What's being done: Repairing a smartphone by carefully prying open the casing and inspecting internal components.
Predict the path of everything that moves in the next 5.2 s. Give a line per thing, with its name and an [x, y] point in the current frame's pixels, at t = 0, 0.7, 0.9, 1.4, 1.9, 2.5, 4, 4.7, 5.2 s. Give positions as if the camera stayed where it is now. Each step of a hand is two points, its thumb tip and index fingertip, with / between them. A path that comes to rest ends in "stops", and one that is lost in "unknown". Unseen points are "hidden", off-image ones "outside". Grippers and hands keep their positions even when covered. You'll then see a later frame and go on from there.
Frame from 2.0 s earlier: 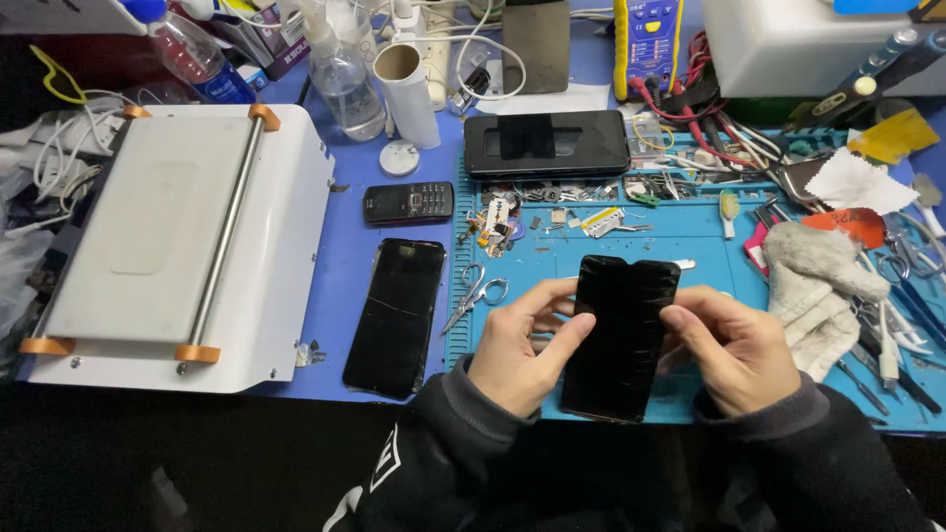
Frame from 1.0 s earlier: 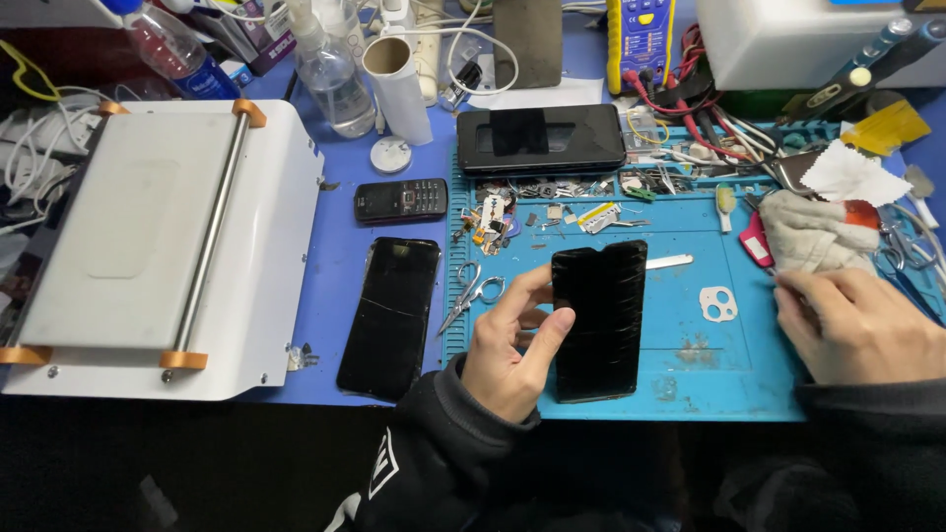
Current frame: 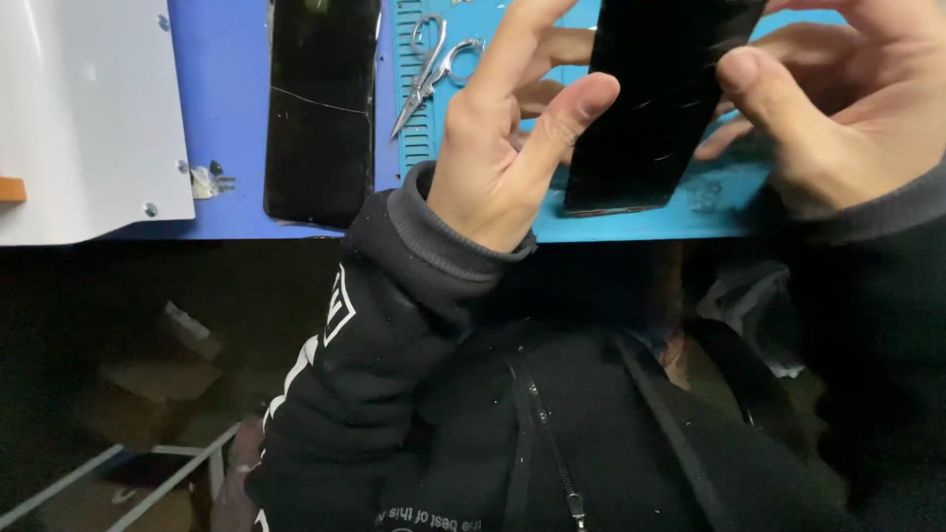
cracked black phone screen panel: [658, 92] [650, 72] [681, 47] outside outside [671, 49] outside outside [682, 12]
thin metal pry tool: [767, 69] [571, 43] hidden hidden hidden hidden hidden hidden hidden
left hand: [608, 85]/outside [597, 41]/outside [622, 54]/outside [602, 32]/outside [580, 36]/outside [625, 74]/outside outside outside outside
right hand: [739, 56]/[754, 4] [742, 6]/outside outside outside [717, 39]/outside [687, 117]/[709, 32] outside outside outside

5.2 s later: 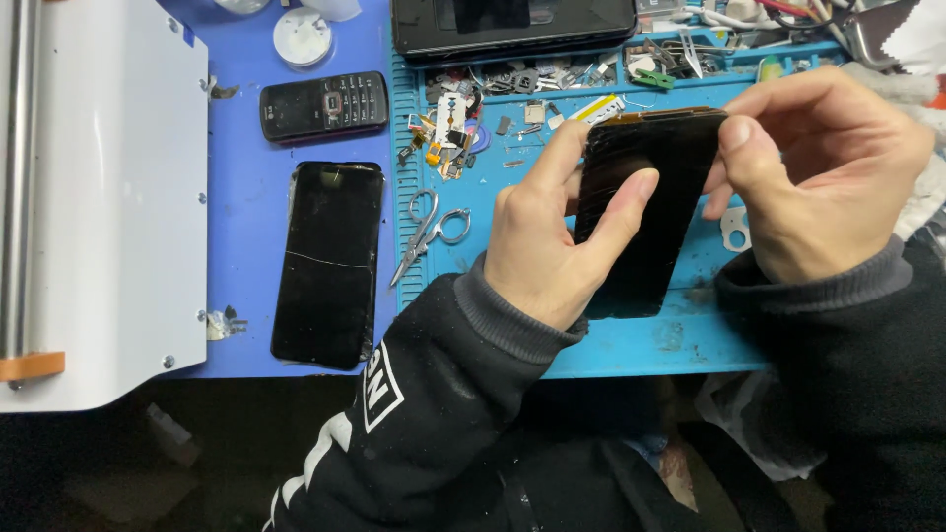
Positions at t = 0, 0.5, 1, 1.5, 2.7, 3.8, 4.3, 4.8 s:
cracked black phone screen panel: [650, 211] [646, 207] [649, 245] [650, 222] [644, 218] [643, 217] [646, 216] [651, 224]
left hand: [646, 184]/[625, 126] [646, 181]/[621, 129] [652, 206]/[627, 151] [657, 180]/[631, 116] [648, 187]/[623, 145] [648, 185]/[624, 123] stops
right hand: [730, 114]/[731, 117] [724, 115]/[731, 121] [721, 157]/[722, 146] [731, 126]/[731, 111] [729, 115]/[726, 123] [720, 112]/[721, 115] [728, 115]/[728, 120] [735, 122]/[732, 118]

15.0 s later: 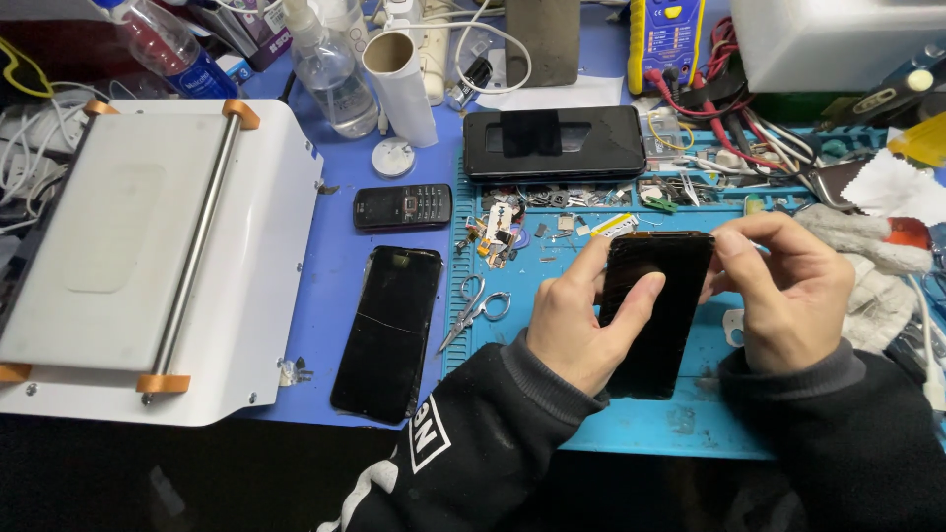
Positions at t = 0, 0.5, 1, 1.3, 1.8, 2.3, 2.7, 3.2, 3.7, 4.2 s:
right hand: [722, 243]/[715, 236] [719, 248]/[717, 239] [724, 249]/[719, 241] [711, 251]/[712, 245] [713, 245]/[712, 247] [713, 242]/[714, 239] [722, 252]/[720, 243] [707, 257]/[714, 243] [707, 250]/[711, 243] [711, 244]/[710, 246]

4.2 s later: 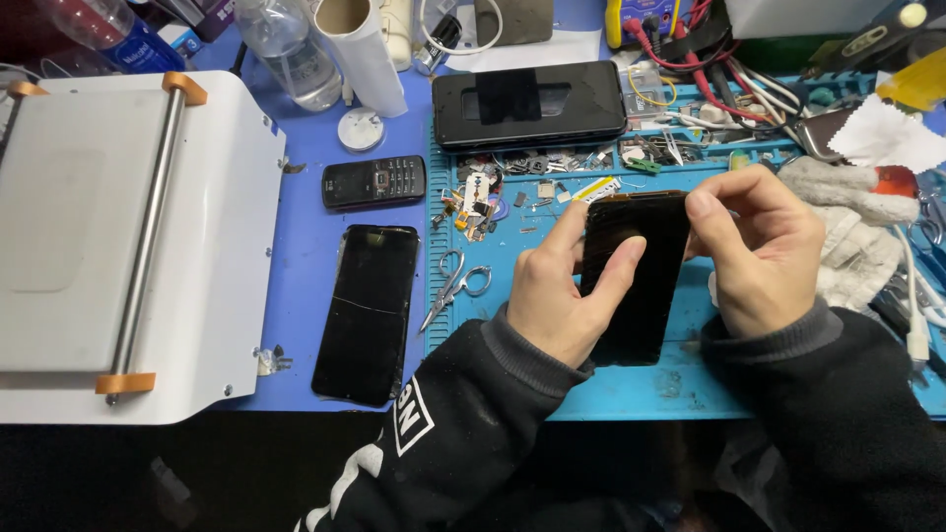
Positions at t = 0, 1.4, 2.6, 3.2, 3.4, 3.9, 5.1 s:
right hand: [701, 202]/[699, 205] [702, 202]/[693, 198] [707, 202]/[699, 204] [699, 204]/[695, 203] [696, 221]/[699, 210] [701, 207]/[699, 206] [702, 209]/[701, 203]

